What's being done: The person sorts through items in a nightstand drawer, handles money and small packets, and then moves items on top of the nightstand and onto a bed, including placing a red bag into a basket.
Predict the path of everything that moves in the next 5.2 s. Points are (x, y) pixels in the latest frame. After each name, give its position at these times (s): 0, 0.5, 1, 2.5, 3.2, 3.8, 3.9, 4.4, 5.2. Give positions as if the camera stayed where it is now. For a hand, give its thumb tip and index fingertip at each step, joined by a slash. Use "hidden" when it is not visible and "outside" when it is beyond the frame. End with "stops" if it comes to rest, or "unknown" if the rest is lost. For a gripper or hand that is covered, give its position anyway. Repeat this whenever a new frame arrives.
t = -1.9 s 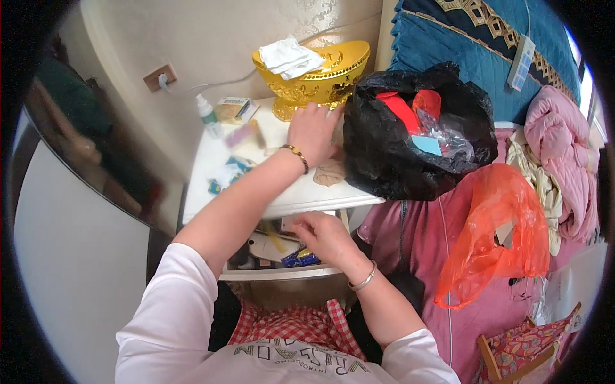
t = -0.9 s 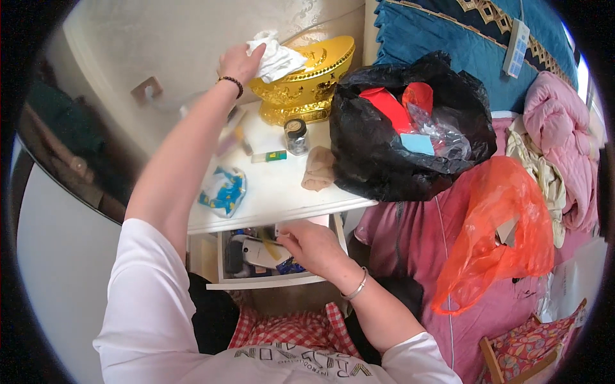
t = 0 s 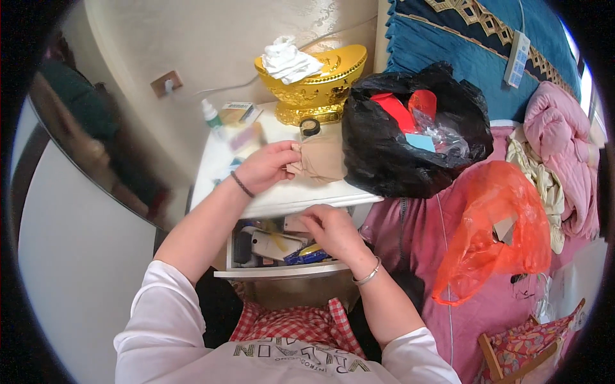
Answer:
white nightstand drawer: (283, 257) (283, 257) (283, 257) (283, 257) (288, 254) (290, 237) (288, 231) (286, 225) (291, 230)
beige cloth: (320, 158) (317, 192) (321, 195) hidden hidden hidden hidden hidden hidden
left hand: (300, 156)/(310, 154) (290, 183)/(304, 176) (294, 195)/(300, 189) (286, 279)/(290, 275) (295, 298)/(299, 287) (285, 256)/(287, 248) (286, 250)/(287, 239) (278, 245)/(276, 229) (361, 177)/(365, 126)
right hand: (304, 221)/(306, 218) (318, 186)/(312, 188) (317, 190)/(317, 189) unknown

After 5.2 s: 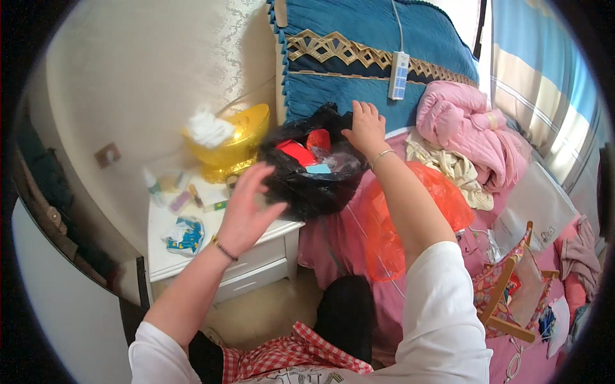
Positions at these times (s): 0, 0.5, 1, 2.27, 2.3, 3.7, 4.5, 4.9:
black plastic trash bag: (313, 165) (307, 147) (272, 268) (256, 315) (256, 315) (223, 316) stops
white tissue sheet: (454, 228) (454, 228) (454, 228) (454, 228) (454, 228) (304, 294) (291, 295) (275, 299)
left hand: (277, 206)/(271, 167) (218, 147)/(237, 125) (194, 260)/(205, 250) (238, 332)/(238, 325) (238, 332)/(237, 325) (280, 285)/(290, 279) (263, 289)/(268, 281) (266, 289)/(273, 287)
right hand: (345, 131)/(354, 103) (381, 41)/(378, 45) (316, 162)/(303, 156) (434, 248)/(436, 246) (437, 246)/(439, 244) (313, 299)/(308, 291) (323, 284)/(321, 281) (300, 307)/(307, 277)

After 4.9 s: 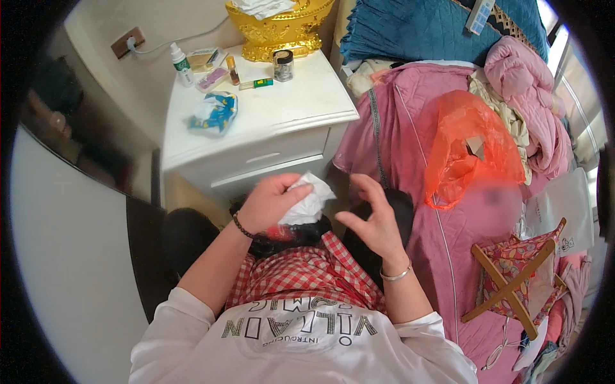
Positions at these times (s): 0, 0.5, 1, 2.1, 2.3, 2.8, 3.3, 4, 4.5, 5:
white tissue sheet: (307, 200) (321, 201) (319, 207) (312, 208) (311, 211) (323, 121) outside hidden hidden hidden
left hand: (306, 185)/(313, 184) (309, 203)/(319, 198) (299, 203)/(306, 197) (303, 207)/(306, 191) (303, 201)/(308, 197) (307, 103)/(304, 100) outside outside (314, 188)/(324, 179) (302, 212)/(312, 203)
right hand: (341, 215)/(357, 179) (326, 204)/(321, 198) (337, 207)/(331, 199) (328, 206)/(324, 203) (325, 205)/(320, 203) (353, 169)/(349, 168) (321, 194)/(321, 188) (354, 207)/(354, 201) (513, 320)/(519, 332) (537, 310)/(534, 310)

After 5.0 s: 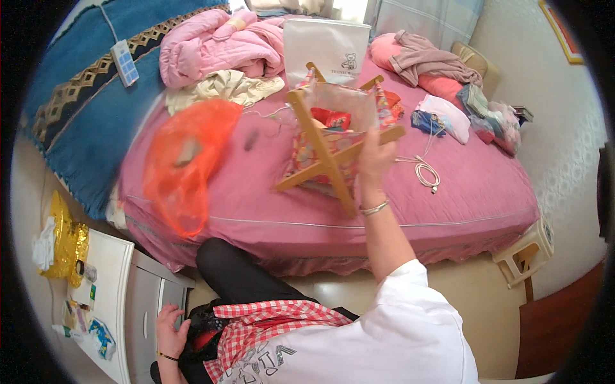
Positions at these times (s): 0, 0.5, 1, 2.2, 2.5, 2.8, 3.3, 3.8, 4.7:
red plastic bag: (186, 161) (186, 161) (186, 161) (186, 161) (186, 161) (186, 161) (185, 158) (175, 148) (178, 160)
floral fabric basket with wooden frame: (338, 139) (421, 115) (414, 133) (403, 131) stops
small clear plastic packet: hidden hidden hidden hidden hidden (287, 118) (264, 103) hidden hidden
left hand: (186, 324)/(181, 315) (193, 331)/(187, 321) (200, 330)/(193, 320) (218, 332)/(213, 328) (216, 333)/(210, 331) (180, 283)/(175, 275) (157, 215)/(160, 210) (123, 202)/(131, 191) (176, 239)/(162, 221)
right hand: (373, 129)/(375, 131) (466, 110)/(460, 113) (470, 134)/(472, 139) (311, 124)/(313, 113) (298, 118)/(302, 104) (283, 125)/(287, 112) (261, 104)/(265, 93) (155, 163)/(158, 154) (254, 150)/(245, 142)

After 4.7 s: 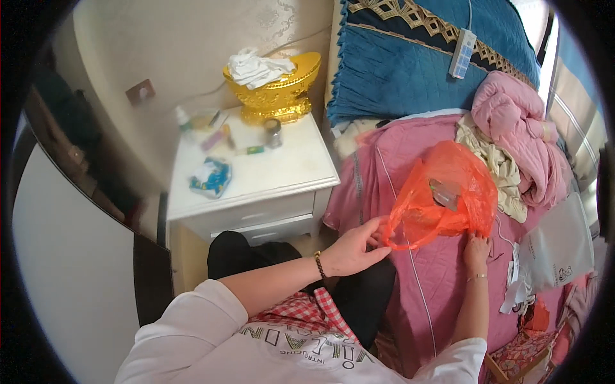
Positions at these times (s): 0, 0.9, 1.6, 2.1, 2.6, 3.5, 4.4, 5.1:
black plastic trash bag: (279, 255) (279, 255) (279, 255) (279, 255) (279, 255) (266, 276) (240, 275) (85, 235)
small amber bottle with orange cap: (229, 136) (229, 136) (229, 136) (232, 136) (294, 204) hidden hidden hidden
left hand: (386, 247)/(392, 220) (339, 267)/(346, 262) (253, 219)/(257, 212) (231, 133)/(227, 129) (287, 215)/(286, 208) (278, 300)/(283, 277) (270, 240)/(278, 242) unknown
right hand: (470, 241)/(473, 228) (490, 213)/(488, 207) (447, 182)/(453, 179) (432, 236)/(435, 227) (315, 261)/(326, 233) (411, 161)/(416, 153) (451, 208)/(454, 196) (442, 212)/(450, 201)

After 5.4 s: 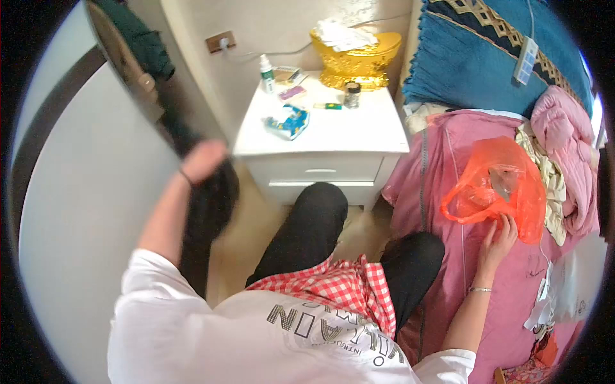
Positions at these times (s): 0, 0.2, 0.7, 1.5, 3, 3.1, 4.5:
black plastic trash bag: (209, 197) (254, 217) (423, 222) (423, 222) (423, 222) (423, 222) hidden
red plastic bag: (498, 188) (498, 188) (503, 186) (546, 179) (555, 198) (556, 201) (516, 301)
left hand: (222, 150)/(222, 154) (258, 205)/(257, 207) (426, 195)/(428, 192) (468, 61)/(479, 55) unknown
right hand: (497, 222)/(504, 214) (493, 220)/(499, 213) (523, 233)/(536, 226) unknown

